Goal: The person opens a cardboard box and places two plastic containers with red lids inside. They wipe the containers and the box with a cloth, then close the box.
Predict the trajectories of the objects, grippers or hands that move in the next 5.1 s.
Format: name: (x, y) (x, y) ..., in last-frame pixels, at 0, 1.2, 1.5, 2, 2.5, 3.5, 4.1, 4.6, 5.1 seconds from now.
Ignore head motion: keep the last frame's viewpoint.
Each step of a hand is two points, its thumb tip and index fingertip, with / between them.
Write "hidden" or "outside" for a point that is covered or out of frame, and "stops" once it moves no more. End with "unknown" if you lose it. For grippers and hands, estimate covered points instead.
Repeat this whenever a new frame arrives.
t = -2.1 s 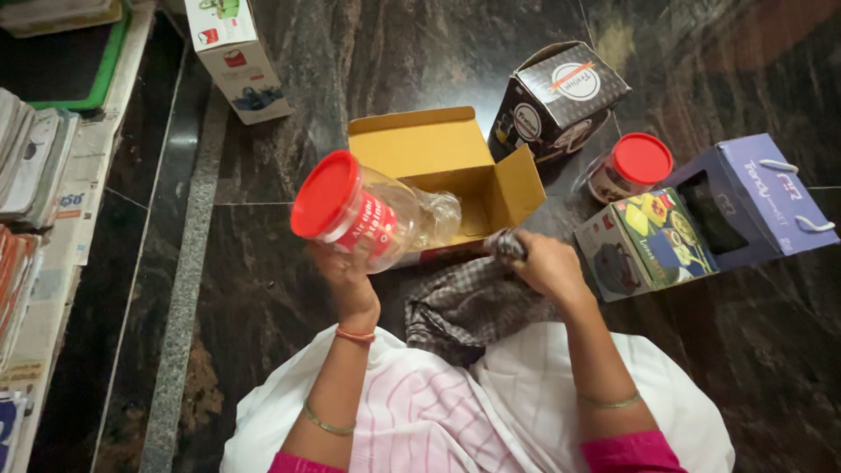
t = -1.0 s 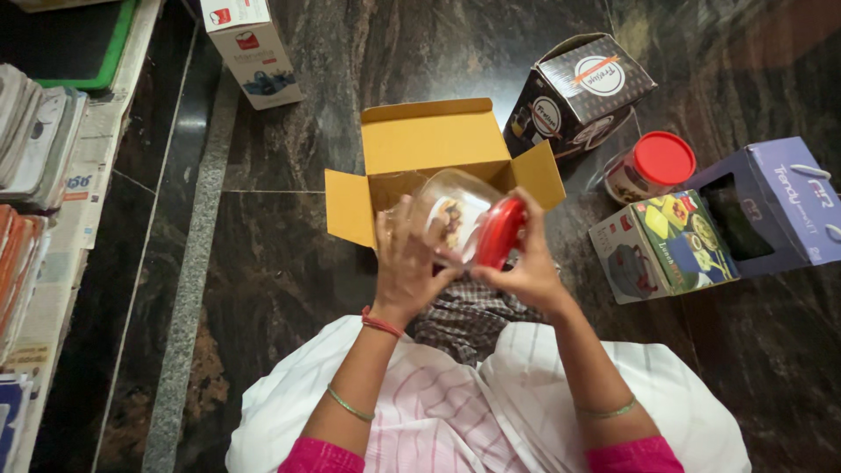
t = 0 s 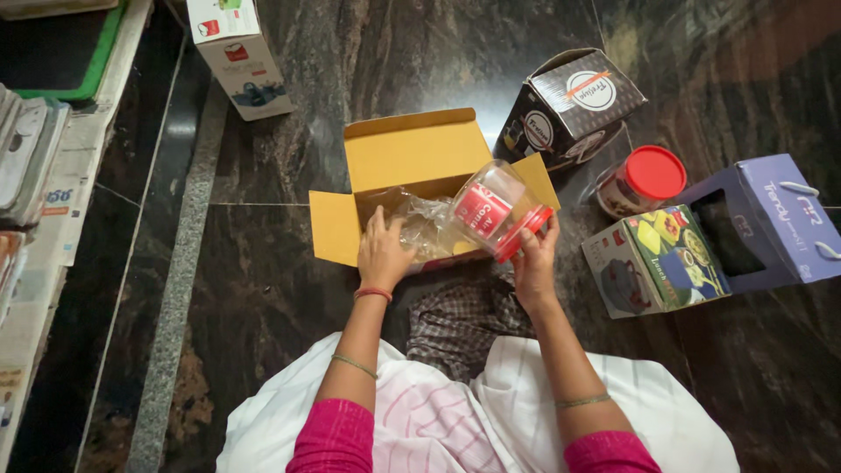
clear plastic jar with red lid: (501, 210) (515, 191) (466, 208) (489, 203) (512, 202) (479, 204) (448, 214) (444, 212) (413, 205)
clear plastic bag: (423, 226) (435, 231) (416, 248) (435, 233) (435, 228) (401, 211) (410, 217) (408, 210) (386, 204)
left hand: (415, 247)/(402, 220) (471, 255)/(477, 248) (493, 285)/(483, 269) (411, 239)/(401, 219) (414, 222)/(414, 215) (450, 259)/(442, 197) (410, 236)/(397, 188) (405, 245)/(392, 190) (389, 230)/(380, 205)
right hand: (527, 232)/(547, 209) (584, 217)/(547, 186) (534, 203)/(489, 183) (551, 206)/(516, 186) (582, 208)/(535, 179) (552, 212)/(496, 179) (502, 214)/(478, 189) (456, 230)/(490, 173) (397, 234)/(420, 167)

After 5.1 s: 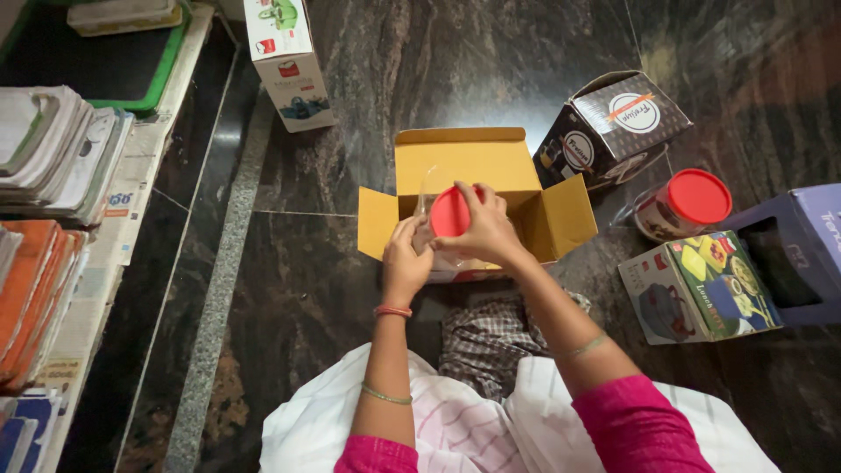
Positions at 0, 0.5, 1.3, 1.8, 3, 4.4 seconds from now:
clear plastic jar with red lid: (453, 219) (446, 234) (448, 241) (437, 236) (434, 240) (428, 240)
clear plastic bag: (428, 217) (443, 246) (453, 233) (445, 234) (437, 237) (442, 246)
left hand: (429, 243)/(422, 218) (423, 238)/(416, 223) (424, 243)/(418, 219) (422, 232)/(408, 206) (428, 244)/(414, 203) (478, 270)/(459, 237)
right hand: (437, 247)/(462, 183) (467, 228)/(487, 195) (498, 208)/(494, 219) (472, 250)/(481, 203) (464, 242)/(467, 230) (507, 253)/(506, 217)

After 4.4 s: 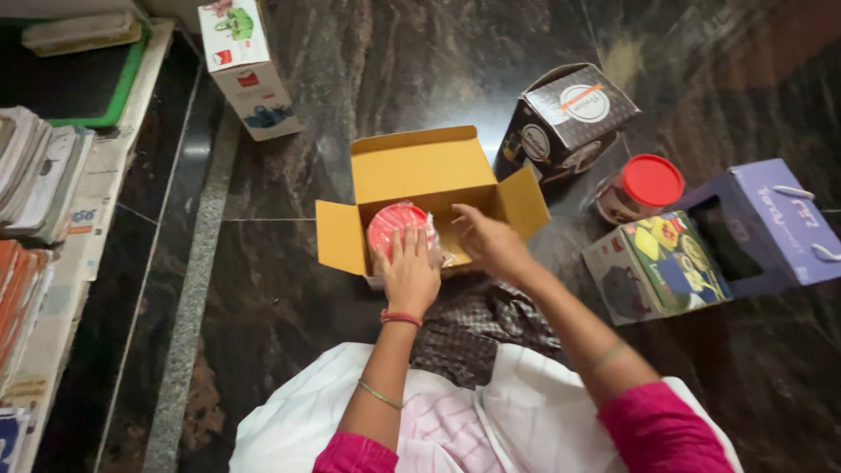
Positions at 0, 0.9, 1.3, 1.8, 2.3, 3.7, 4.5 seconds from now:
clear plastic jar with red lid: (640, 189) (640, 189) (639, 177) (568, 199) (561, 217) (433, 248) (449, 255)
checkered cloth: (478, 328) (478, 328) (478, 328) (478, 328) (478, 328) (487, 311) (491, 259)
clear plastic bag: (413, 240) (395, 249) stops
left hand: (440, 261)/(420, 230) (541, 266)/(550, 230) (545, 276)/(545, 235) (532, 271)/(536, 243) (484, 299)/(457, 246) (427, 254)/(384, 234) (468, 280)/(414, 240)
right hand: (463, 242)/(460, 207) (599, 190)/(621, 170) (625, 181)/(635, 171) (586, 202)/(584, 195) (582, 259)/(584, 243) (540, 268)/(548, 261) (486, 289)/(500, 258)

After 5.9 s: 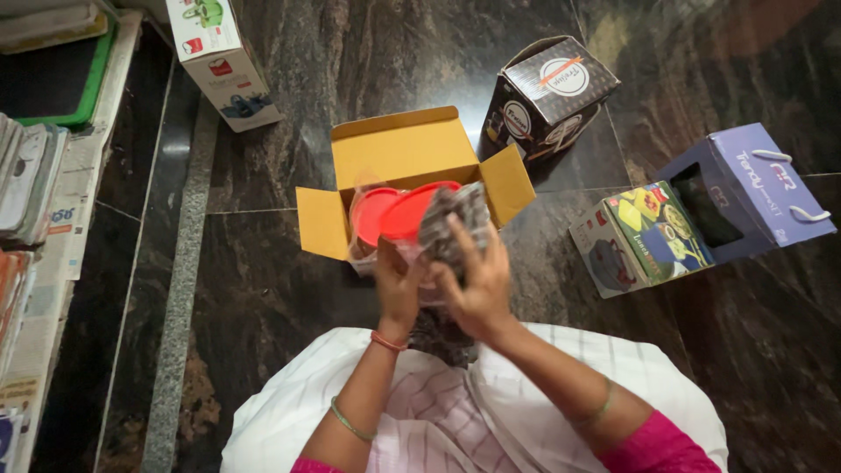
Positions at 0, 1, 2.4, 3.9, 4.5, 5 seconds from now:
clear plastic jar with red lid: (424, 239) (435, 253) (431, 253) (435, 263) (435, 255) (452, 263)
checkered cloth: (456, 234) (472, 216) (471, 220) (484, 222) (487, 223) (495, 220)
left hand: (424, 255)/(407, 240) (428, 255)/(414, 236) (428, 270)/(396, 228) (388, 284)/(382, 229) (429, 275)/(384, 223) (443, 293)/(394, 229)
right hand: (434, 266)/(454, 217) (464, 237)/(481, 193) (465, 252)/(474, 200) (504, 229)/(471, 221) (489, 244)/(489, 209) (509, 225)/(491, 205)

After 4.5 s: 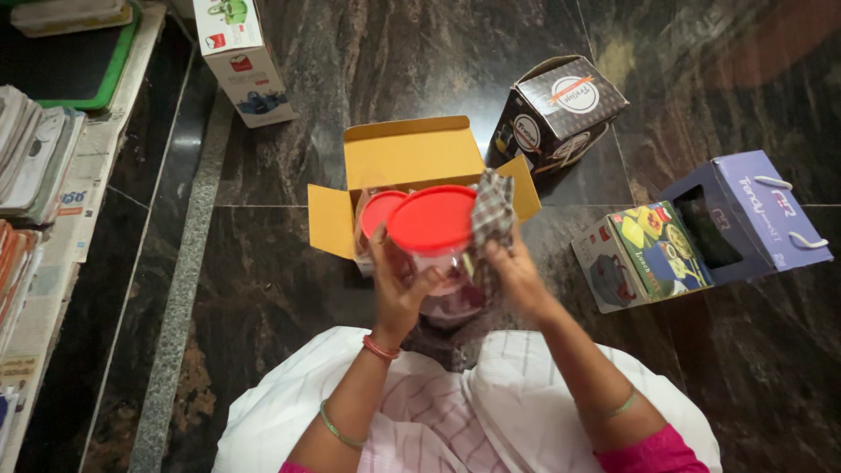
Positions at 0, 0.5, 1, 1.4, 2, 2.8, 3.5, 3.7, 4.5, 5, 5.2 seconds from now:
clear plastic jar with red lid: (442, 252) (459, 260) (403, 231) (430, 253) (406, 234) (457, 254) (459, 265) (421, 242) (440, 258) (404, 220) (438, 237)
checkered cloth: (491, 226) (499, 223) (433, 262) (487, 215) (424, 253) (507, 217) (501, 209) (477, 223) (495, 246) (461, 283) (501, 246)
left hand: (435, 271)/(392, 219) (449, 289)/(402, 225) (387, 256)/(353, 231) (372, 261)/(392, 232) (394, 239)/(367, 211) (408, 251)/(386, 220) (447, 290)/(432, 232) (431, 257)/(403, 224) (457, 309)/(425, 258) (440, 256)/(362, 207) (456, 277)/(398, 213)
right hand: (494, 245)/(494, 212) (514, 227)/(496, 208) (423, 302)/(428, 269) (507, 242)/(477, 226) (415, 298)/(405, 259) (514, 223)/(496, 209) (515, 220)/(488, 209) (464, 250)/(465, 218) (517, 214)/(473, 211) (493, 224)/(470, 235) (535, 208)/(515, 200)

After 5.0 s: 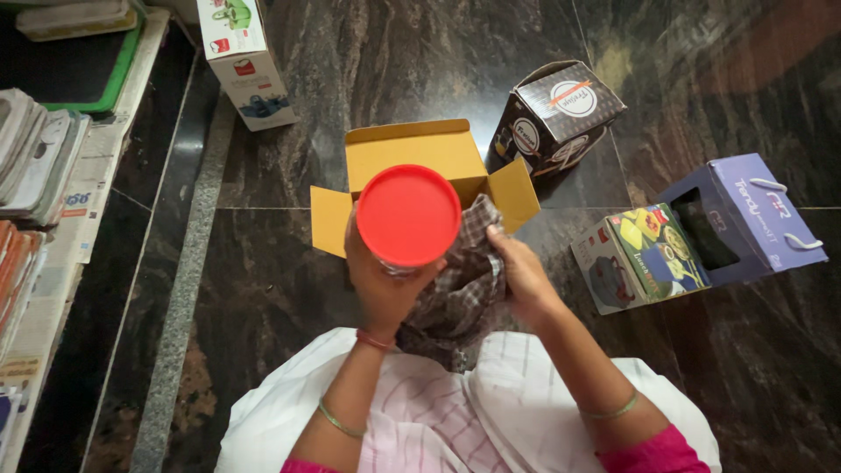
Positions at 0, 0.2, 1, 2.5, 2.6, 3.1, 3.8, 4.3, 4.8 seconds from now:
clear plastic jar with red lid: (407, 223) (441, 241) (438, 247) (435, 254) (428, 245) (410, 236) (462, 272) (418, 241) (465, 281)
checkered cloth: (463, 286) (503, 250) (474, 271) (467, 270) (459, 280) (457, 242) (489, 220) (464, 257) (480, 213)
left hand: (443, 260)/(367, 211) (457, 280)/(402, 217) (456, 286)/(407, 219) (469, 291)/(434, 226) (455, 279)/(414, 218) (417, 251)/(378, 214) (446, 311)/(436, 247) (443, 271)/(403, 232) (458, 322)/(440, 257)
right hand: (495, 229)/(472, 240) (536, 213)/(516, 205) (503, 265)/(484, 257) (478, 275)/(460, 249) (474, 285)/(452, 264) (438, 272)/(458, 230) (509, 227)/(486, 220) (456, 261)/(470, 217) (518, 225)/(490, 221)

